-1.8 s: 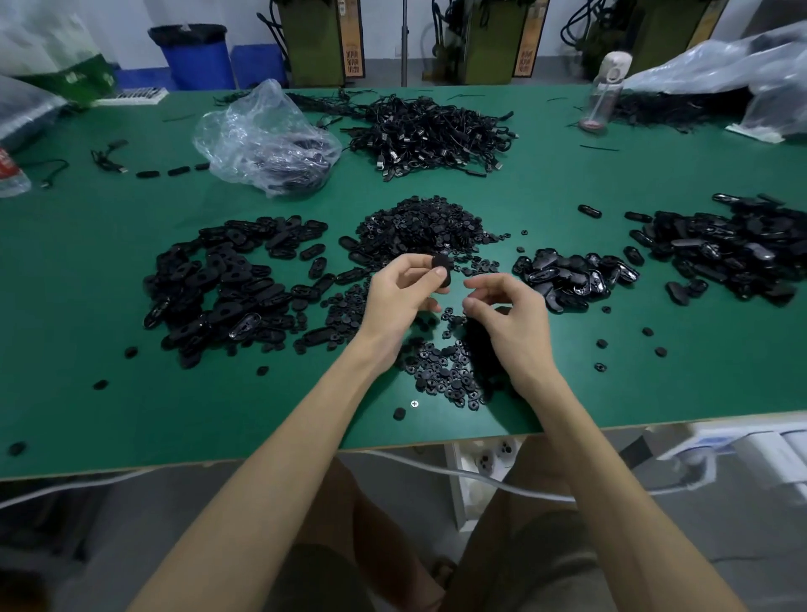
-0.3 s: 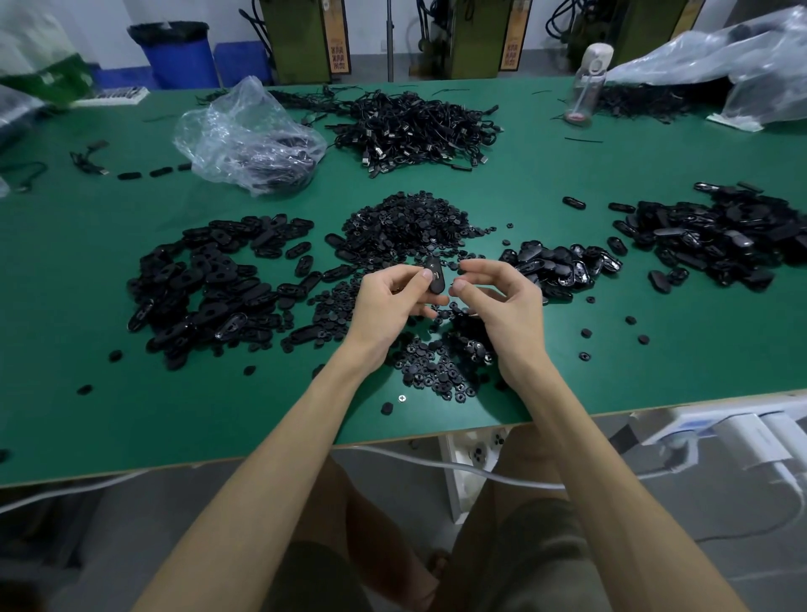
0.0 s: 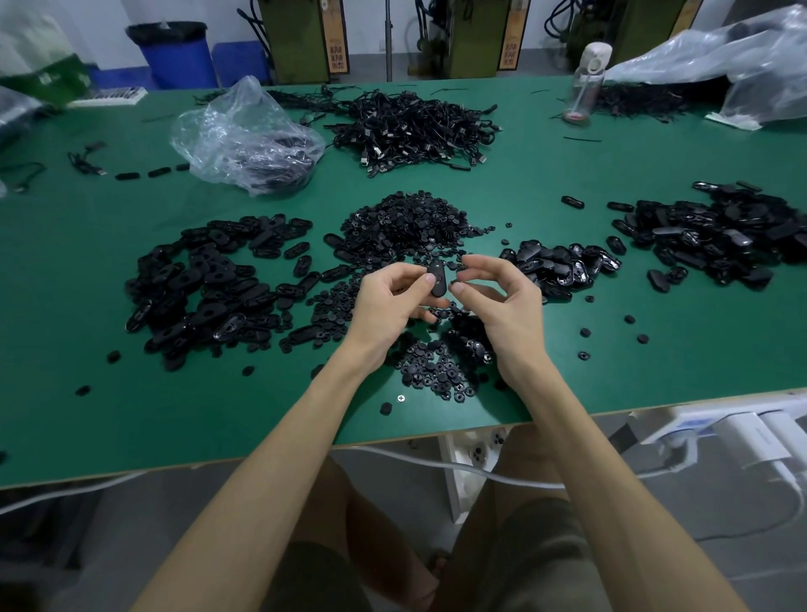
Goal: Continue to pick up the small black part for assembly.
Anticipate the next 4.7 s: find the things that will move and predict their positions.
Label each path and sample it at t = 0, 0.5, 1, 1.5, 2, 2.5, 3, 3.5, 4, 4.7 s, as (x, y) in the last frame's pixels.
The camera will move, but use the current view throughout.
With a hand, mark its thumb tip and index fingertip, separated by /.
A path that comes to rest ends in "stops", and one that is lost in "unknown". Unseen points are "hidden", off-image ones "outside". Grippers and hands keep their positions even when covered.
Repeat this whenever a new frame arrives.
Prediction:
left hand: (430, 278)/(435, 278) (428, 282)/(429, 274) (432, 279)/(435, 278) (439, 287)/(439, 276) (440, 292)/(445, 279) (448, 292)/(442, 285) (435, 300)/(438, 290) (437, 295)/(439, 285) (436, 279)/(440, 271) (449, 303)/(467, 302)
right hand: (455, 287)/(463, 264) (450, 289)/(456, 271) (448, 291)/(462, 276) (450, 290)/(462, 280) (452, 289)/(467, 281) (450, 289)/(457, 288) (445, 292)/(449, 290) (449, 290)/(456, 285) (451, 279)/(456, 282) (519, 270)/(566, 264)

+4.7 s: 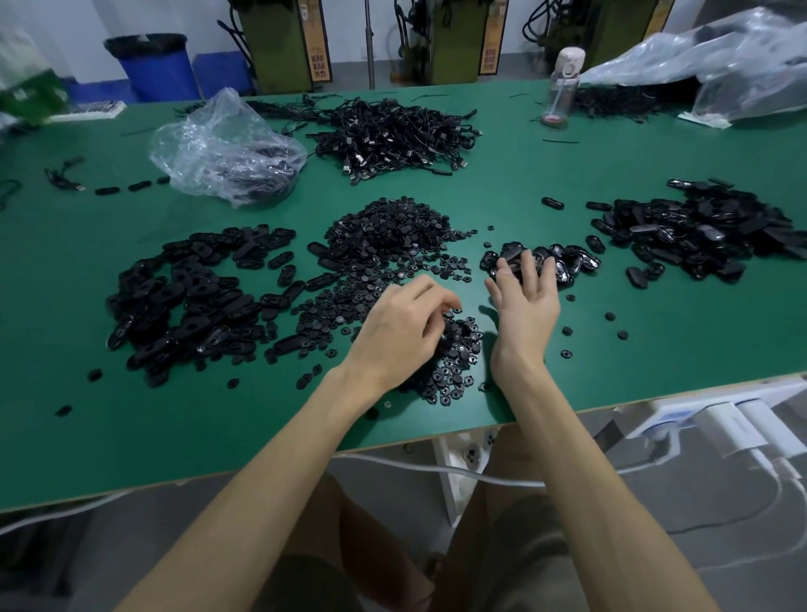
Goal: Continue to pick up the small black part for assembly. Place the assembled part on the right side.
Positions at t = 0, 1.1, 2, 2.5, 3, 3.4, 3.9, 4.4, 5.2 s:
black oval plastic shell: (286, 275) hidden (404, 280) (407, 283) (396, 278) (415, 286) (421, 286) (420, 288) (411, 298)
left hand: (432, 308)/(450, 305) (308, 266)/(302, 265) (399, 288)/(406, 269) (404, 295)/(406, 267) (396, 286)/(396, 274) (412, 290)/(409, 276) (416, 299)/(419, 278) (419, 301)/(422, 283) (413, 305)/(417, 295)
right hand: (500, 273)/(546, 264) (412, 315)/(418, 317) (427, 294)/(435, 280) (429, 295)/(427, 286) (432, 288)/(436, 287) (425, 295)/(431, 292) (432, 288)/(434, 288) (431, 295)/(436, 298) (425, 298)/(424, 294)

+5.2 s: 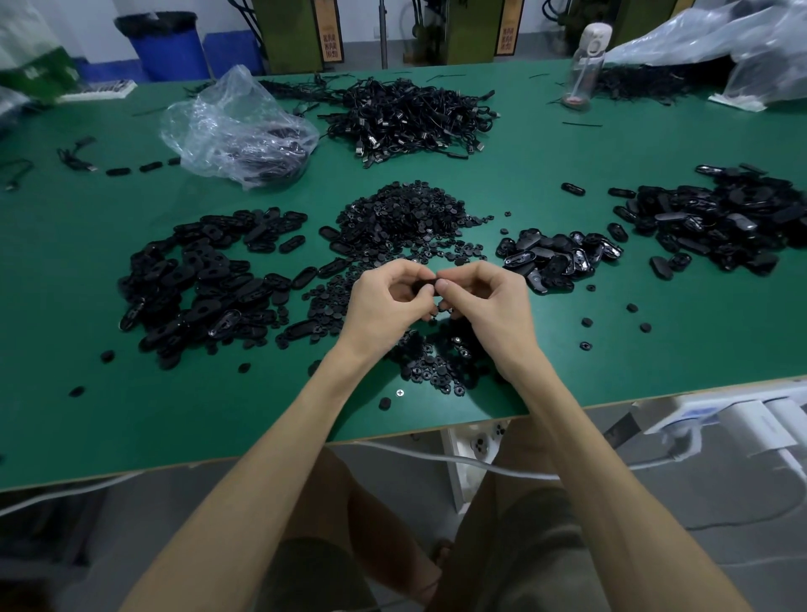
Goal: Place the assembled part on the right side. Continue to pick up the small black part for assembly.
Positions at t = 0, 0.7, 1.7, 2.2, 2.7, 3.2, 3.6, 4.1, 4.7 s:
black oval plastic shell: (426, 285) (429, 282) (542, 258) hidden hidden hidden hidden hidden hidden
black oval plastic shell: hidden hidden hidden hidden (394, 272) (410, 273) (418, 275) (408, 267) (421, 272)
left hand: (427, 292)/(432, 282) (426, 287)/(430, 276) (283, 274)/(273, 277) (323, 237)/(325, 241) (383, 256)/(388, 263) (420, 287)/(422, 249) (427, 290)/(425, 266) (420, 278)/(413, 259) (407, 273)/(408, 270)
right hand: (440, 286)/(440, 281) (442, 285)/(446, 281) (502, 265)/(555, 250) (466, 263)/(479, 232) (425, 301)/(431, 296) (444, 279)/(447, 278) (440, 286)/(440, 274) (435, 289)/(441, 279) (436, 287)/(439, 283)

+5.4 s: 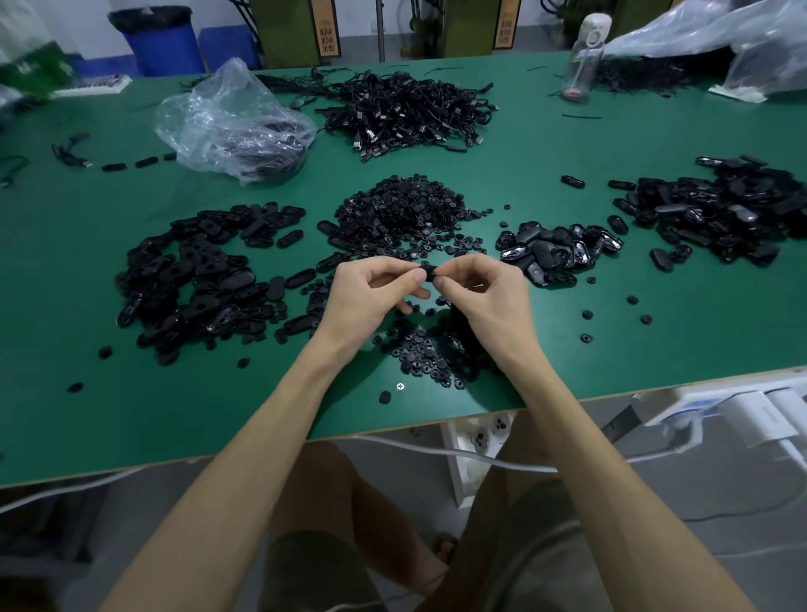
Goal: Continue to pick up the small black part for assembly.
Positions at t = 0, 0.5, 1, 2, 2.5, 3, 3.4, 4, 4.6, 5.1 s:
black oval plastic shell: (427, 271) (430, 274) (424, 272) (425, 274) (425, 270) (424, 273) (426, 273) (425, 273) (423, 279) (413, 285)
left hand: (421, 274)/(422, 272) (423, 279)/(425, 274) (423, 283)/(425, 280) (415, 277)/(425, 288) (408, 265)/(424, 280) (408, 263)/(420, 282) (415, 268)/(425, 278) (420, 281)/(424, 279) (423, 283)/(424, 285) (416, 293)/(419, 286)

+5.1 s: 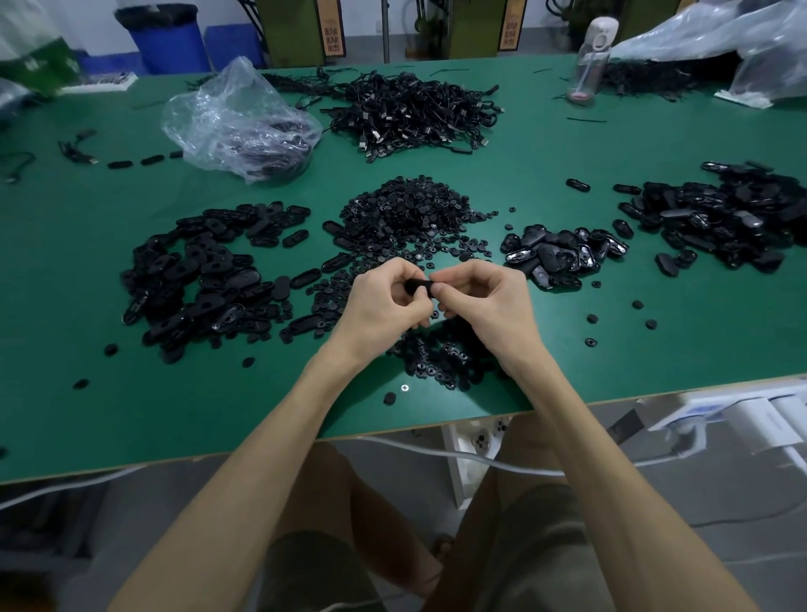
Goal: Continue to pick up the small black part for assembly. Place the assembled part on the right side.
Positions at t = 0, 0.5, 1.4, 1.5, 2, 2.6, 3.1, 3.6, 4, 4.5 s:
black oval plastic shell: (419, 286) (427, 282) (524, 243) (530, 243) hidden hidden hidden hidden hidden hidden
left hand: (421, 294)/(424, 288) (426, 286)/(430, 281) (287, 257)/(298, 236) (236, 267)/(236, 239) (254, 244)/(250, 236) (335, 235)/(338, 227) (258, 243)/(253, 232) (266, 241)/(261, 230) (276, 235)/(276, 229) (430, 273)/(432, 263)
right hand: (436, 291)/(435, 284) (445, 284)/(444, 278) (523, 261)/(533, 253) (525, 263)/(541, 254) (482, 261)/(491, 243) (472, 269)/(475, 253) (459, 276)/(459, 264) (417, 308)/(421, 301) (425, 292)/(432, 294) (467, 265)/(463, 261)

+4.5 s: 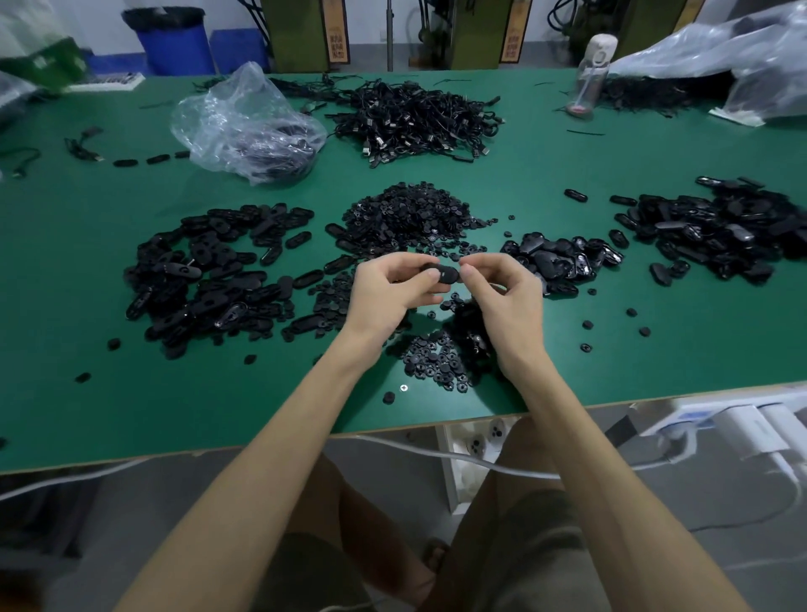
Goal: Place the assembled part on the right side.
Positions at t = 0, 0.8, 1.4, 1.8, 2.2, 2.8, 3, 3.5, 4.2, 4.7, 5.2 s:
black oval plastic shell: (443, 274) (435, 263) (445, 271) (423, 277) (423, 276) (436, 279) (437, 278) (439, 278) (438, 276) (432, 284) (438, 280)
left hand: (431, 277)/(433, 267) (425, 274)/(421, 277) (440, 294)/(440, 248) (439, 291)/(423, 266) (437, 288)/(424, 267) (435, 288)/(438, 270) (437, 286)/(436, 265) (437, 286)/(441, 272) (430, 282)/(426, 272) (431, 291)/(436, 279) (433, 289)/(434, 275)
right hand: (466, 270)/(463, 265) (453, 276)/(455, 271) (450, 281)/(453, 272) (449, 281)/(454, 268) (449, 282)/(450, 276) (444, 285)/(449, 280) (445, 283)/(449, 279) (453, 280)/(451, 278) (452, 281)/(443, 266) (445, 286)/(445, 278) (450, 285)/(452, 280)

